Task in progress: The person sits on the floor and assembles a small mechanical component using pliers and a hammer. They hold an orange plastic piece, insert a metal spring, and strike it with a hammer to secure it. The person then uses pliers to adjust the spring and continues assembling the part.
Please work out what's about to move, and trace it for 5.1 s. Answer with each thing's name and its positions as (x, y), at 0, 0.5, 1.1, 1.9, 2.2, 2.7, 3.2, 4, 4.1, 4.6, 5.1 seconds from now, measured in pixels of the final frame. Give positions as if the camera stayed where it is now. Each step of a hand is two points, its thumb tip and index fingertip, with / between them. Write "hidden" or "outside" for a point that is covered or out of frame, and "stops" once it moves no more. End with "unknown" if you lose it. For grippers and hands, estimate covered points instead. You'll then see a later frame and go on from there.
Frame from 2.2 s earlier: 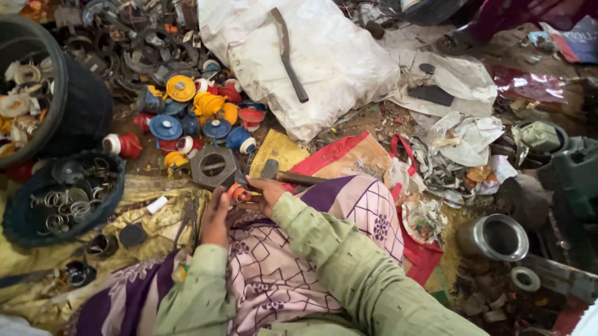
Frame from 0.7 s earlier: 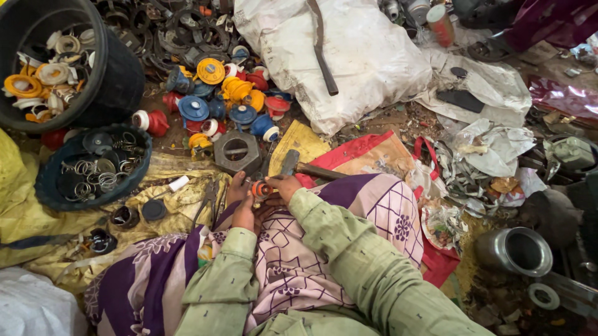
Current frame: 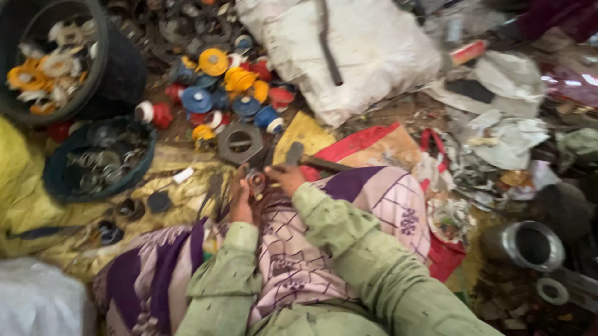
orange plastic valve piece: (256, 181) (257, 181) (261, 186) (252, 187) (249, 187) (252, 187) (258, 193) (251, 196) (250, 195) (250, 197) (244, 198)
left hand: (241, 183)/(249, 174) (241, 190)/(250, 177) (244, 191)/(254, 179) (234, 192)/(254, 177) (229, 195)/(252, 175) (227, 196)/(246, 176) (226, 194)/(243, 176) (222, 194)/(242, 179) (222, 194)/(241, 179) (221, 195)/(240, 182) (218, 200)/(232, 189)
right hand: (268, 169)/(268, 167) (275, 179)/(276, 173) (271, 184)/(272, 178) (274, 189)/(274, 184) (269, 196)/(268, 192) (269, 198)/(272, 193) (274, 194)/(276, 183) (267, 203)/(268, 189) (266, 206)/(269, 189) (278, 189)/(279, 186) (276, 199)/(275, 194)

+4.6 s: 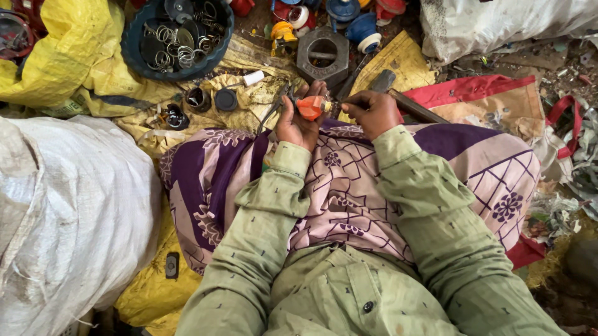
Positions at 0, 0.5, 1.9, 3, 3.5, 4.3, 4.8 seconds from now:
left hand: (281, 96)/(304, 87) (274, 101)/(291, 93) (288, 97)/(307, 92) (272, 99)/(295, 97) (277, 98)/(295, 97) (283, 96)/(317, 86) (282, 98)/(303, 98)
right hand: (345, 108)/(347, 104) (343, 119)/(343, 112) (334, 116)/(338, 103) (359, 100)/(364, 94) (360, 100)/(362, 92) (331, 117)/(332, 112) (332, 124)/(338, 118)

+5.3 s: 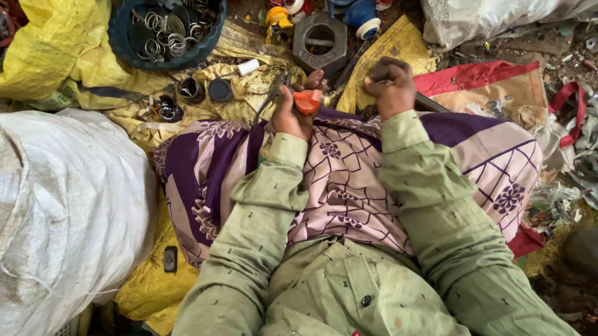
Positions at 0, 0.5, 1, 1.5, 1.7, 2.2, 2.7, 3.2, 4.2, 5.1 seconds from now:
orange plastic valve piece: (307, 100) (304, 99) (309, 103) (306, 105) (304, 102) (307, 104) (297, 100) (301, 104) (296, 104) (326, 92)
left hand: (278, 87)/(297, 88) (275, 85)/(296, 87) (279, 84)/(301, 86) (280, 85)/(300, 91) (277, 86)/(298, 89) (280, 86)/(301, 90) (269, 91)/(296, 88) (272, 91)/(301, 92) (269, 95)/(284, 94) (330, 100)/(320, 78)
right hand: (365, 84)/(371, 80) (348, 90)/(345, 83) (334, 106)/(334, 95) (375, 69)/(370, 73) (363, 78)/(363, 77) (332, 107)/(332, 106) (346, 91)/(343, 90) (362, 91)/(351, 74) (477, 40)/(480, 35) (336, 103)/(336, 89)

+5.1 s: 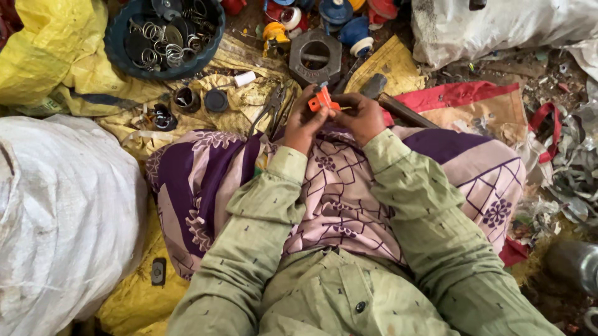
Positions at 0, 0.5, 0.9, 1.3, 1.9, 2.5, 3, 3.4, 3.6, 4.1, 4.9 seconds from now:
orange plastic valve piece: (321, 101) (275, 66) (280, 61) (280, 64) (279, 67) (279, 68) (280, 68) (281, 70) (280, 70) (278, 68) (283, 72)
hammer with wooden handle: (393, 105) (393, 105) (381, 90) (380, 83) (379, 81) (341, 21) (292, 48) (291, 48) (290, 47) (296, 47) (304, 35)
left hand: (325, 109)/(316, 87) (278, 68)/(273, 53) (281, 64)/(281, 66) (282, 71)/(280, 68) (280, 69)/(275, 72) (282, 70)/(281, 70) (280, 70)/(280, 69) (282, 73)/(282, 72) (285, 74)/(283, 72) (275, 78)/(267, 72) (279, 79)/(273, 85)
right hand: (330, 113)/(331, 99) (396, 52)/(403, 46) (375, 95)/(397, 85) (375, 88)/(396, 87) (389, 99)/(405, 80) (344, 38)/(349, 43) (289, 59)/(310, 65) (286, 61)/(305, 60) (289, 60)/(307, 62) (297, 61)/(315, 66) (304, 48)/(322, 59)

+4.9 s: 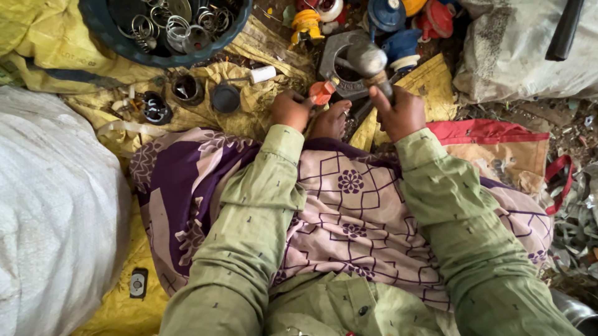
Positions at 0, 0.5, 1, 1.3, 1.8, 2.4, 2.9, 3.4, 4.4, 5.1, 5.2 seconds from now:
orange plastic valve piece: (320, 92) (324, 87) (318, 95) (317, 105) (317, 101) (316, 92) (319, 91) (317, 93) (323, 91) (317, 83) (320, 85)
hammer with wooden handle: (375, 75) (364, 84) (371, 79) (360, 86) (360, 82) (360, 85) (365, 81) (379, 75) (375, 76) (367, 80) (364, 84)
left hand: (314, 100)/(305, 103) (314, 98)/(303, 95) (320, 84)/(315, 77) (317, 123)/(303, 93) (307, 106)/(306, 99) (311, 93)/(303, 90) (311, 90)/(309, 92) (312, 94)/(304, 92) (321, 105)/(310, 90) (319, 98)/(308, 101) (318, 101)/(308, 100)
right hand: (371, 90)/(382, 103) (362, 100)/(384, 106) (367, 95)/(386, 110) (357, 100)/(380, 110) (361, 96)/(376, 116) (361, 99)/(376, 118) (361, 98)/(373, 107) (373, 92)/(378, 102) (373, 89)/(381, 101) (367, 95)/(372, 102) (361, 97)/(370, 103)

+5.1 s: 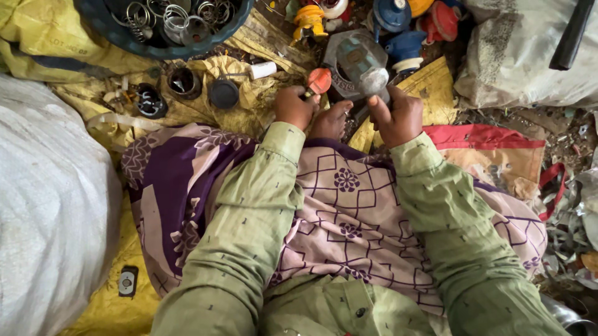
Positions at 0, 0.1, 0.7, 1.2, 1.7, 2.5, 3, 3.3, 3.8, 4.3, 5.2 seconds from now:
orange plastic valve piece: (319, 81) (321, 83) (321, 83) (310, 80) (307, 79) (322, 86) (323, 84) (321, 90) (323, 90) (320, 93) (322, 86)
hammer with wooden handle: (370, 80) (367, 83) (416, 79) (378, 68) (387, 68) (366, 81) (407, 61) (351, 86) (419, 61) (410, 76) (457, 144)
left hand: (319, 97)/(309, 99) (319, 99)/(309, 99) (309, 98)/(308, 97) (307, 99)/(296, 82) (306, 80)/(306, 79) (315, 86)/(315, 83) (316, 84)/(315, 84) (313, 91)/(310, 86) (314, 86)/(313, 83) (312, 90)/(312, 86) (313, 77)/(318, 79)
right hand: (370, 95)/(374, 102) (364, 97)/(372, 103) (393, 99)/(387, 93) (377, 82)/(381, 101) (388, 78)/(385, 102) (366, 92)/(370, 104) (406, 85)/(392, 99) (355, 95)/(368, 108) (405, 86)/(394, 92) (409, 97)/(437, 100) (389, 71)/(387, 64)

